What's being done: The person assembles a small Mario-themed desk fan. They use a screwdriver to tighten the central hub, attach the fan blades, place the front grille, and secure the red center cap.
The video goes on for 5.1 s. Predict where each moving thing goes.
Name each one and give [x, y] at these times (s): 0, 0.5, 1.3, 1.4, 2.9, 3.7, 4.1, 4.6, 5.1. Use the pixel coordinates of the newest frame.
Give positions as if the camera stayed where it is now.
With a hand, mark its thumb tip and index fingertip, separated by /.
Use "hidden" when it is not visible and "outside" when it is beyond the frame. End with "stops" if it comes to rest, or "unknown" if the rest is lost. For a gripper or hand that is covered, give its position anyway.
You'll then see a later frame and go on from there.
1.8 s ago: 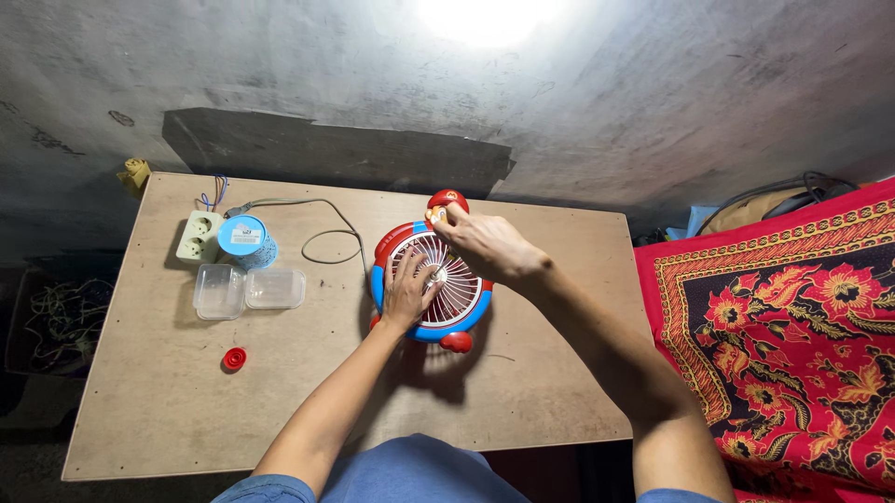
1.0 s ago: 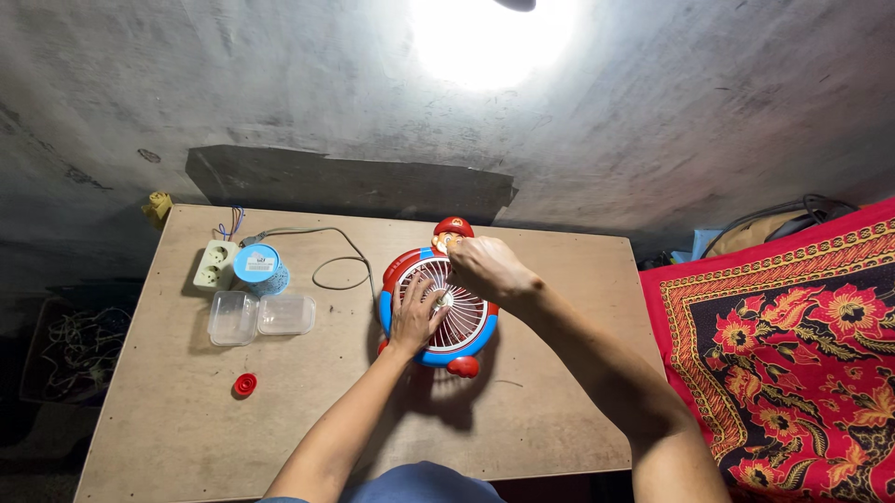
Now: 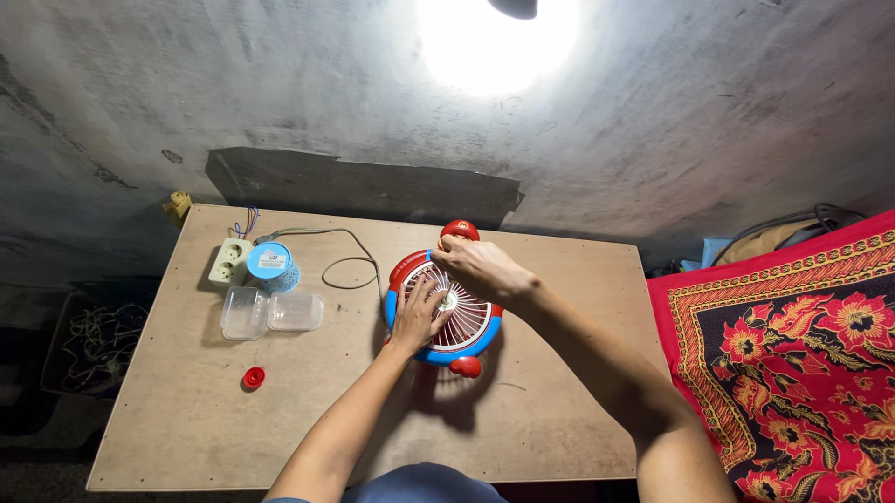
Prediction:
right hand: [447, 262]/[442, 253] [460, 262]/[451, 242] [451, 261]/[448, 251] [455, 266]/[459, 255] [463, 269]/[477, 258] [453, 274]/[462, 259] [461, 283]/[455, 270] [457, 280]/[462, 273] [470, 290]/[458, 278]

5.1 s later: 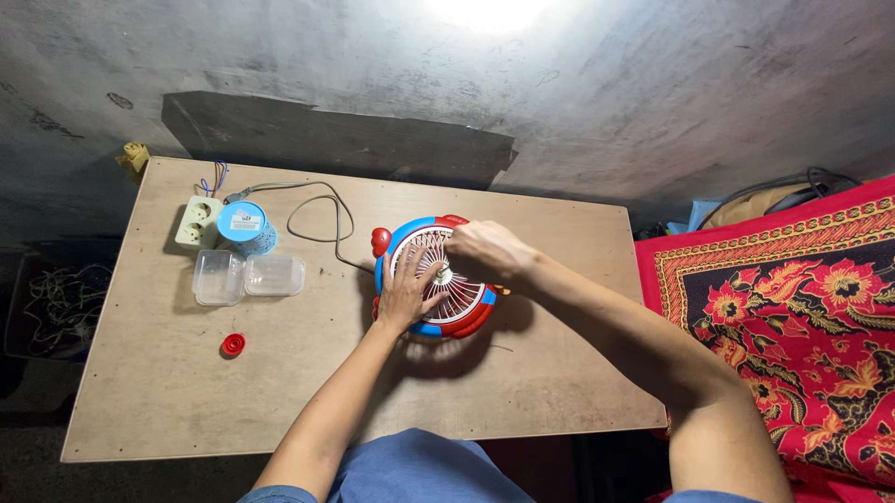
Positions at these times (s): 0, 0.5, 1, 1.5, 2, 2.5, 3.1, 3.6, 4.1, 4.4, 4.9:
black and yellow screwdriver: [446, 257] [503, 226] [546, 272] [516, 293] [525, 293] stops
round red center cap: [232, 344] [232, 344] [232, 344] [232, 344] [232, 344] [232, 344] [248, 338] [259, 318] [380, 277] [427, 271] [431, 274]
left hand: [447, 297]/[440, 265] [446, 295]/[440, 262] [448, 294]/[438, 259] [456, 291]/[448, 256] [451, 292]/[444, 253] [314, 313]/[290, 280] [240, 335]/[214, 312] [257, 323]/[234, 299] [367, 294]/[357, 260] [412, 297]/[404, 261] [420, 308]/[414, 261]
right hand: [465, 260]/[452, 247] [523, 231]/[522, 218] [542, 289]/[553, 277] [515, 312]/[529, 299] [516, 290]/[530, 269] [347, 313]/[340, 280] [268, 349]/[250, 324] [275, 331]/[268, 308] [383, 288]/[392, 262] [425, 280]/[435, 261] [433, 283]/[435, 265]

